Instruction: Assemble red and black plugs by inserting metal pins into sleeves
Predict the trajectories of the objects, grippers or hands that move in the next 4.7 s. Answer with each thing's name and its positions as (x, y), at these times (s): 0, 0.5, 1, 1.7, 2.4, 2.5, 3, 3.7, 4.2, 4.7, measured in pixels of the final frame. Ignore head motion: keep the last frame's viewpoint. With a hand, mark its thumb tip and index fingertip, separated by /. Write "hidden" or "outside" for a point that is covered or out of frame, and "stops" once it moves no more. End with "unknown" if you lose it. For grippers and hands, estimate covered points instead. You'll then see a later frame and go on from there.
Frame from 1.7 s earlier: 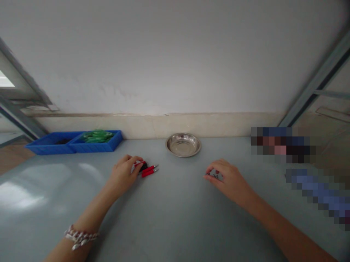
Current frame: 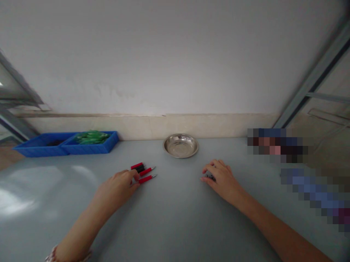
red-sleeved plug barrel: (145, 180) (159, 175) (181, 190) (184, 188) stops
small metal pin tip: (154, 176) (168, 171) (191, 189) (195, 186) stops
left hand: (135, 183)/(139, 182) (151, 178)/(153, 178) (170, 193)/(173, 197) (175, 194)/(174, 196) (174, 192)/(174, 198) (174, 192)/(174, 198) stops
right hand: (204, 178)/(203, 174) (197, 178)/(197, 175) (190, 191)/(191, 195) (194, 184)/(195, 195) (193, 186)/(191, 186) (193, 184)/(192, 189) (193, 189)/(192, 189) (195, 182)/(199, 195) (195, 186)/(195, 188) (197, 179)/(198, 193)

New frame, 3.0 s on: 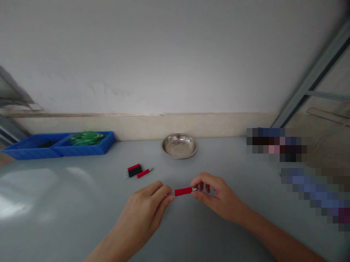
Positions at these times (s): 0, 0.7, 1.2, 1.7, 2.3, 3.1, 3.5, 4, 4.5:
red-sleeved plug barrel: (183, 191) (183, 191) (182, 189) (182, 191) (182, 189) (182, 189) (181, 188) (161, 168) (132, 162)
small metal pin tip: (194, 188) (194, 188) (195, 186) (195, 188) (194, 187) (193, 188) (195, 184) (201, 171) (201, 174)
left hand: (172, 196)/(172, 201) (172, 196)/(173, 201) (171, 195)/(172, 199) (172, 196)/(173, 199) (171, 196)/(173, 199) (171, 195)/(173, 198) (171, 194)/(172, 198) (152, 175)/(153, 177) (126, 166)/(125, 166)
right hand: (192, 192)/(192, 192) (195, 185)/(198, 198) (194, 189)/(194, 191) (196, 182)/(197, 197) (194, 185)/(197, 195) (194, 185)/(197, 196) (194, 186)/(194, 189) (203, 173)/(202, 175) (202, 173)/(202, 174)

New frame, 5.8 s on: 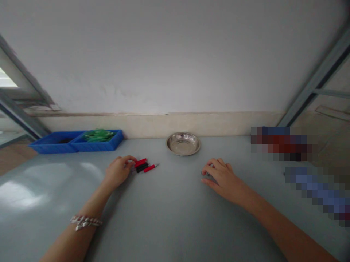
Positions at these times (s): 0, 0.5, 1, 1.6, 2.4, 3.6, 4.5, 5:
red-sleeved plug barrel: (149, 168) (149, 168) (149, 169) (149, 169) (149, 169) (149, 168) (149, 169) (163, 166)
small metal pin tip: (157, 164) (157, 164) (157, 165) (157, 166) (157, 166) (156, 164) (155, 163) (171, 162)
left hand: (132, 162)/(136, 161) (139, 162)/(140, 161) (146, 171)/(147, 170) (145, 173)/(145, 171) (145, 174)/(143, 171) (144, 174)/(142, 171) (145, 174)/(143, 175) (156, 171)/(156, 172)

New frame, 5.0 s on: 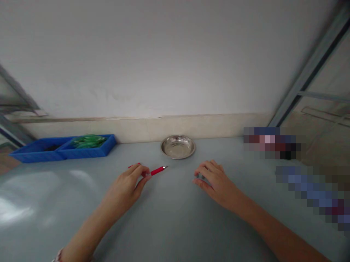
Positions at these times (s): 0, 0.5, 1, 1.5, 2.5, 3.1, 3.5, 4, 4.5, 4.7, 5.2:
red-sleeved plug barrel: (156, 171) (178, 189) (180, 188) (181, 192) (180, 191) (174, 195) (176, 193) (176, 194) (145, 160) (130, 158) (127, 166)
small metal pin tip: (165, 167) (188, 188) (190, 186) (192, 186) (191, 185) (188, 188) (189, 186) (189, 189) (198, 173) (201, 169) (197, 173)
left hand: (149, 177)/(149, 178) (167, 193)/(168, 193) (170, 193)/(171, 191) (172, 197)/(171, 206) (174, 195)/(172, 206) (169, 192)/(161, 210) (171, 191)/(165, 210) (171, 190)/(163, 210) (144, 168)/(142, 172) (125, 161)/(124, 162) (123, 166)/(123, 167)
right hand: (194, 180)/(194, 179) (189, 186)/(190, 194) (189, 185)/(191, 195) (190, 189)/(190, 193) (191, 186)/(190, 187) (190, 195)/(186, 188) (189, 188)/(189, 191) (188, 187)/(190, 194) (197, 176)/(197, 176) (199, 173)/(200, 173) (189, 174)/(190, 178)

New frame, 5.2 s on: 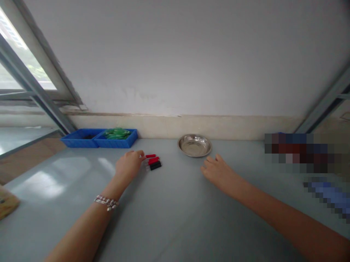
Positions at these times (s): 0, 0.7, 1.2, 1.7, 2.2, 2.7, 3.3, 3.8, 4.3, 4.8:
black-sleeved plug barrel: (156, 167) (156, 167) (156, 167) (156, 167) (156, 167) (156, 167) (158, 173) (157, 172) (166, 165) (198, 186)
small metal pin tip: (215, 170) (209, 174) stops
small metal pin tip: hidden (228, 178) (228, 178) (228, 178) (228, 178) (228, 178) (228, 178) (228, 178) (220, 173) (210, 182)
left hand: (145, 157)/(144, 157) (152, 156)/(152, 155) (152, 156)/(152, 152) (153, 156)/(153, 155) (153, 156)/(153, 156) (154, 157)/(153, 157) (158, 167)/(156, 166) (151, 177)/(150, 175) (159, 170)/(158, 172) (191, 192)/(189, 195)
right hand: (207, 170)/(207, 174) (222, 168)/(219, 165) (220, 170)/(217, 169) (218, 170)/(216, 171) (218, 171)/(215, 172) (217, 172)/(215, 173) (230, 174)/(228, 172) (229, 179)/(227, 178) (219, 175)/(217, 174) (208, 185)/(207, 182)

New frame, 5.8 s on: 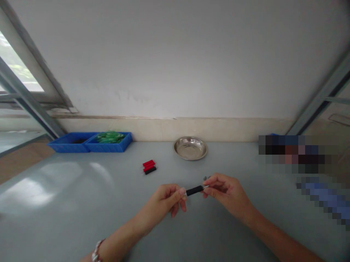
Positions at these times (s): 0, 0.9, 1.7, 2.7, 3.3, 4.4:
black-sleeved plug barrel: (195, 191) (193, 188) (194, 191) (194, 190) (155, 151) (148, 160)
small metal pin tip: (206, 187) (205, 186) (207, 190) (205, 190) (163, 149) (155, 159)
left hand: (189, 190)/(186, 205) (189, 189)/(185, 201) (189, 191)/(184, 198) (186, 190)/(185, 196) (147, 154)/(144, 154) (143, 160)/(147, 157)
right hand: (203, 189)/(204, 188) (204, 189)/(202, 187) (201, 196)/(203, 194) (203, 191)/(205, 198) (204, 189)/(201, 187) (218, 175)/(216, 175)

